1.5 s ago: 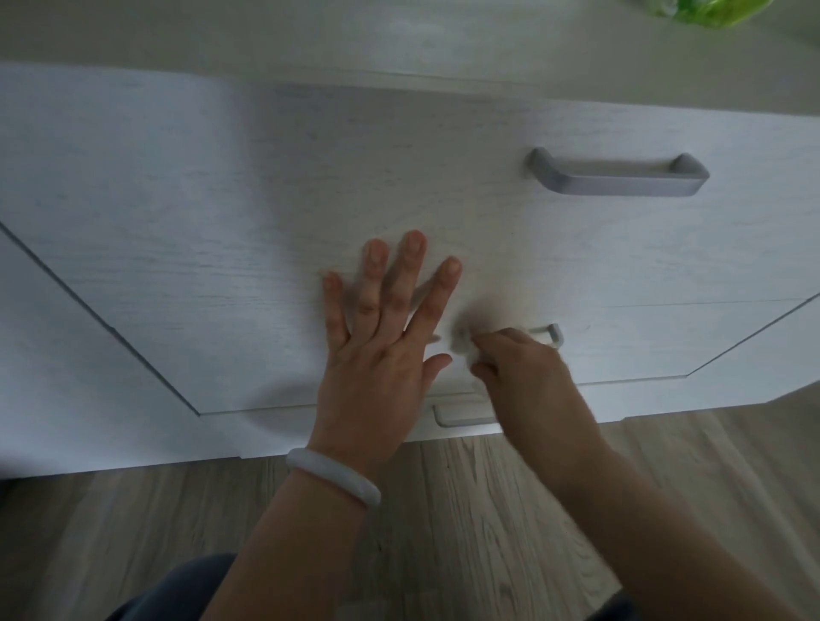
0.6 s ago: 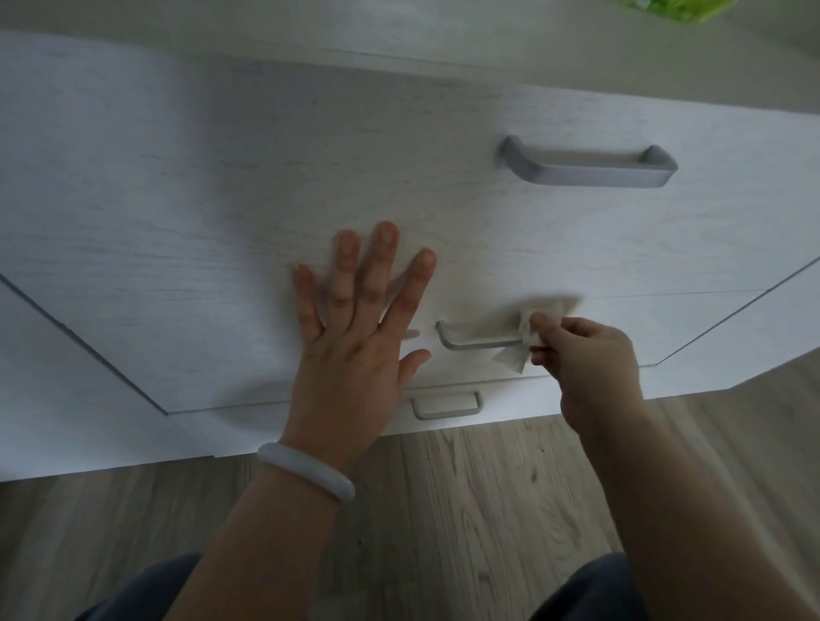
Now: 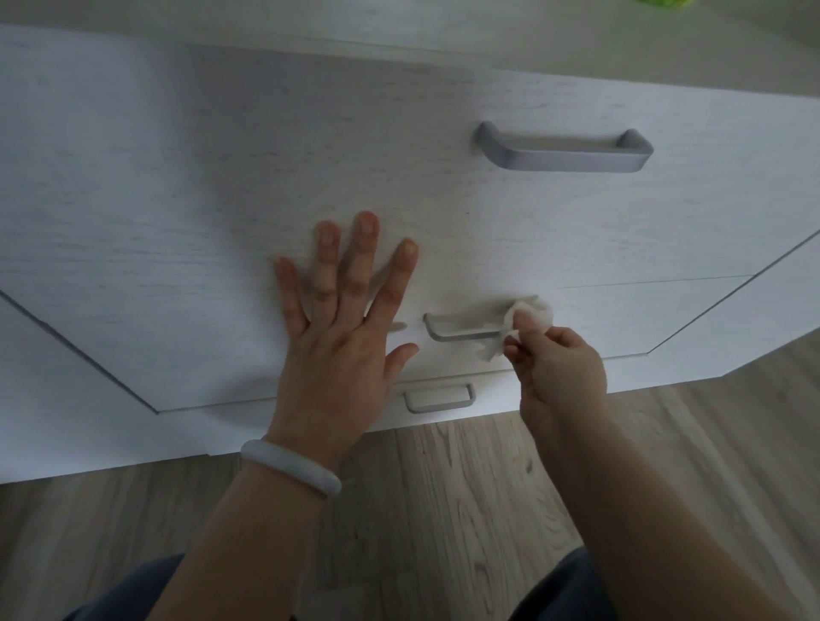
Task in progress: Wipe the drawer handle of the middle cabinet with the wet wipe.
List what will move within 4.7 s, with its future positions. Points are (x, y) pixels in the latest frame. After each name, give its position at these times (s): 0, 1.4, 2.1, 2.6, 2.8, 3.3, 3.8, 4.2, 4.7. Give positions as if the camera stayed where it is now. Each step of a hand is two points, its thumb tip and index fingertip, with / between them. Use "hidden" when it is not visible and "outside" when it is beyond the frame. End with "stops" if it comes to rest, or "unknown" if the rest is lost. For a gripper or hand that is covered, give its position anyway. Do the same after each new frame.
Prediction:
white wet wipe: (520, 323) (500, 326) (509, 325) (484, 321) (449, 339) (448, 347) (415, 349) (416, 352) (424, 350)
left hand: (413, 339)/(397, 235) (414, 339)/(399, 237) (414, 337)/(397, 235) (413, 334)/(398, 236) (408, 332)/(396, 236) (407, 329)/(396, 236) (388, 325)/(394, 237) (395, 333)/(397, 237) (388, 339)/(394, 238)
right hand: (517, 313)/(523, 326) (492, 324)/(485, 324) (517, 316)/(509, 315) (494, 331)/(479, 295) (467, 364)/(453, 325) (471, 348)/(461, 329) (431, 348)/(421, 319) (426, 337)/(416, 320) (434, 345)/(428, 333)

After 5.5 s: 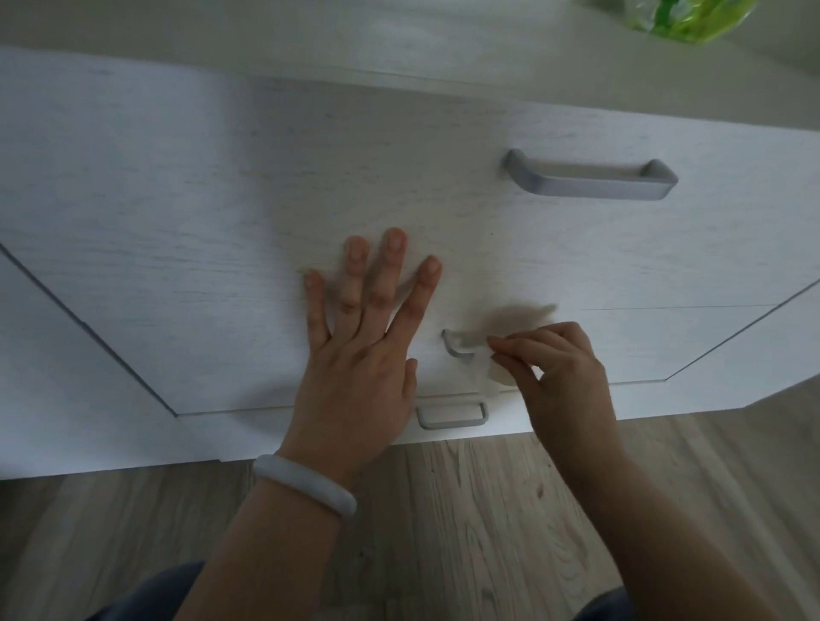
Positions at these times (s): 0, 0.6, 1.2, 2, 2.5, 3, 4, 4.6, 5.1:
white wet wipe: (488, 370) (517, 367) (530, 369) (503, 384) (476, 388) (492, 375) (496, 374) (480, 387) (459, 383)
left hand: (409, 356)/(417, 254) (412, 356)/(418, 252) (411, 355)/(419, 253) (410, 356)/(421, 254) (409, 356)/(420, 254) (410, 350)/(419, 254) (429, 359)/(421, 256) stops
right hand: (500, 356)/(494, 342) (554, 334)/(537, 322) (544, 334)/(532, 329) (518, 357)/(511, 339) (482, 368)/(481, 335) (490, 355)/(497, 327) (496, 355)/(495, 339) (475, 343)/(481, 333) (468, 332)/(464, 316)

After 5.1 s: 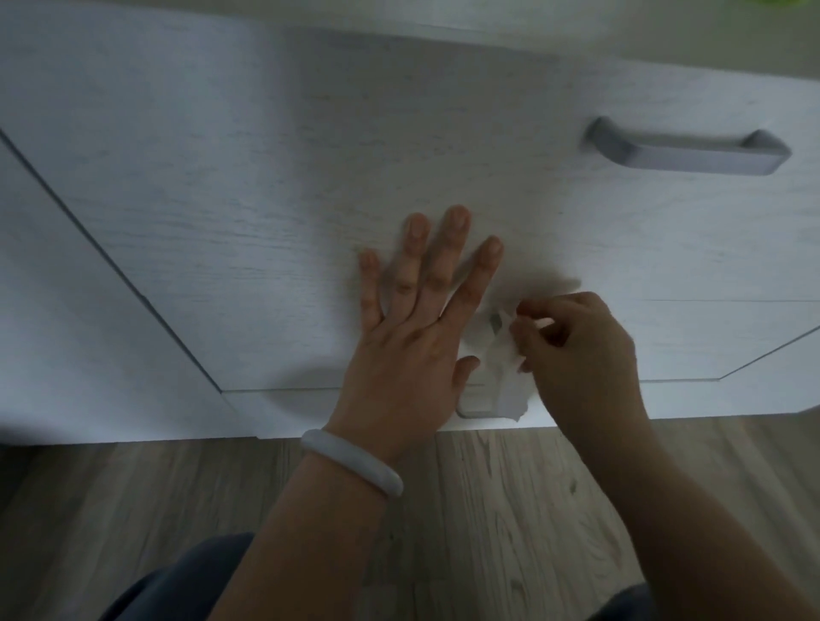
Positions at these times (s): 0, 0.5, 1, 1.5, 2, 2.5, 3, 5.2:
white wet wipe: (509, 371) (495, 346) (542, 362) (525, 363) (487, 360) (510, 355) (566, 358) (470, 423)
left hand: (474, 349)/(480, 236) (470, 350)/(476, 237) (473, 350)/(474, 237) (473, 349)/(477, 235) (474, 344)/(476, 234) (472, 343)/(477, 234) (472, 349)/(478, 234) (437, 364)/(371, 395)
right hand: (521, 318)/(516, 302) (510, 348)/(514, 345) (550, 349)/(544, 332) (528, 347)/(526, 325) (490, 357)/(501, 342) (524, 346)/(521, 335) (587, 349)/(585, 333) (482, 411)/(479, 413)

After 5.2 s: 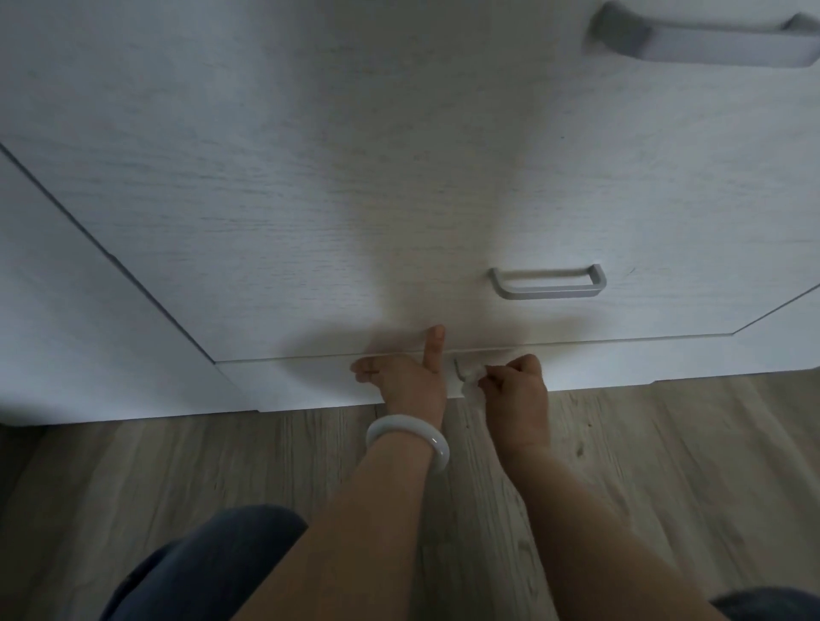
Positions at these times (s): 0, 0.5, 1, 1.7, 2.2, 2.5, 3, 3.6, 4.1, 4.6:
white wet wipe: (473, 387) (457, 369) (500, 386) (527, 384) (509, 391) (514, 385) (525, 380) (511, 386) (472, 385) (474, 384)
left hand: (436, 327)/(371, 363) (448, 318)/(373, 361) (452, 324)/(384, 369) (464, 362)/(454, 380) (468, 374)/(468, 375) (468, 374)/(469, 376) (470, 372)/(471, 374) (470, 375)/(469, 376) (469, 370)/(471, 376) (459, 364)/(461, 371)
right hand: (484, 374)/(482, 377) (464, 376)/(460, 386) (514, 374)/(513, 376) (535, 369)/(541, 367) (526, 369)/(522, 372) (519, 364)/(513, 366) (521, 357)/(518, 372) (523, 360)/(518, 374) (485, 367)/(476, 385) (481, 365)/(475, 381)

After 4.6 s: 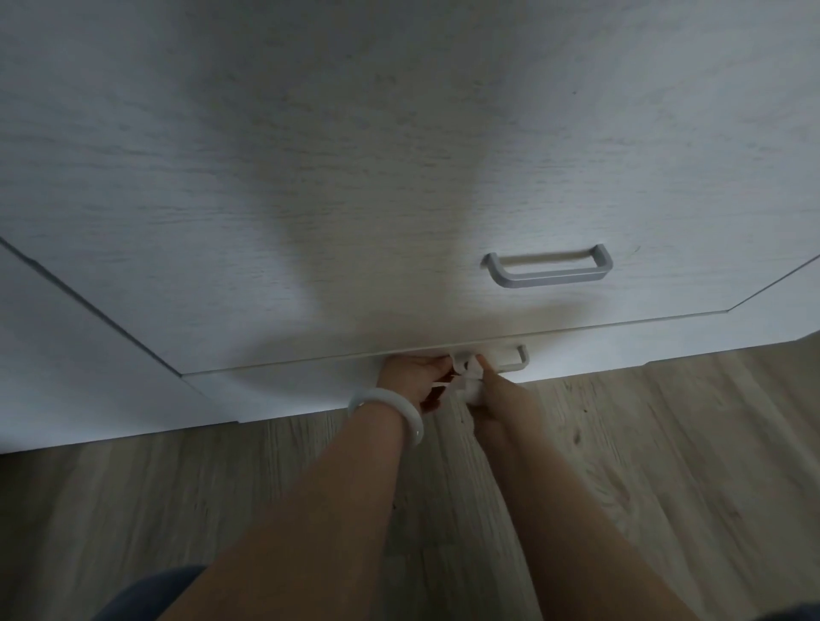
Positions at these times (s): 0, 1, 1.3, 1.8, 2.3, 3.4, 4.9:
white wet wipe: (469, 379) (447, 383) (508, 379) (508, 372) (487, 388) (467, 381) (505, 390)
right hand: (476, 358)/(469, 375) (448, 362)/(443, 372) (511, 352)/(517, 370) (516, 359)/(516, 380) (490, 370)/(487, 380) (470, 363)/(470, 376) (525, 363)/(515, 382)

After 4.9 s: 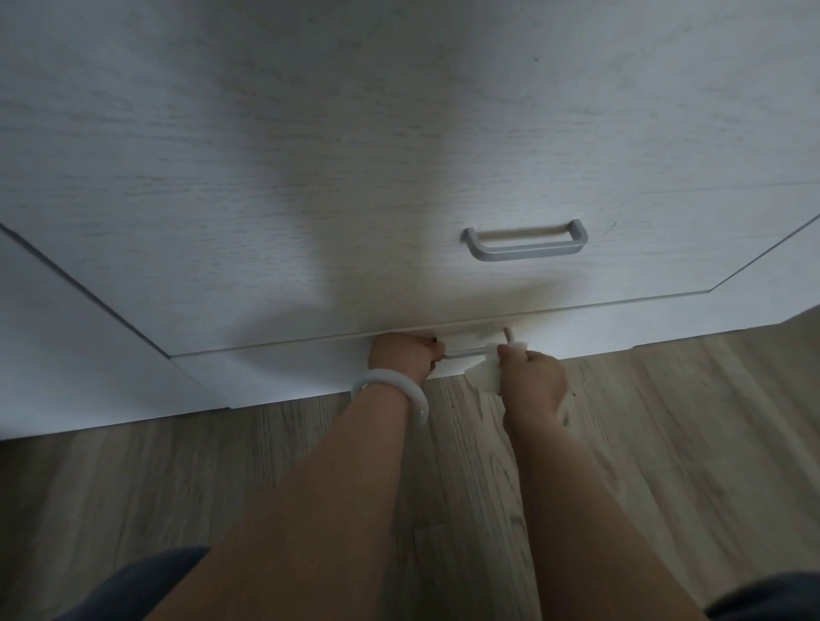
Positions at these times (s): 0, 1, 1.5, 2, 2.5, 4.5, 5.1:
white wet wipe: (491, 370) (481, 365) (454, 363) (445, 372) (433, 352) (459, 368) (456, 357)
left hand: (439, 351)/(438, 345) (443, 354)/(448, 359) (440, 349)/(443, 348) (463, 359)/(462, 369) (426, 350)/(417, 346) (464, 356)/(453, 360) (427, 328)/(436, 331)
right hand: (511, 344)/(501, 362) (488, 341)/(480, 350) (454, 343)/(453, 346) (452, 341)/(442, 356) (479, 336)/(472, 347) (469, 341)/(452, 364) (471, 346)/(471, 356)

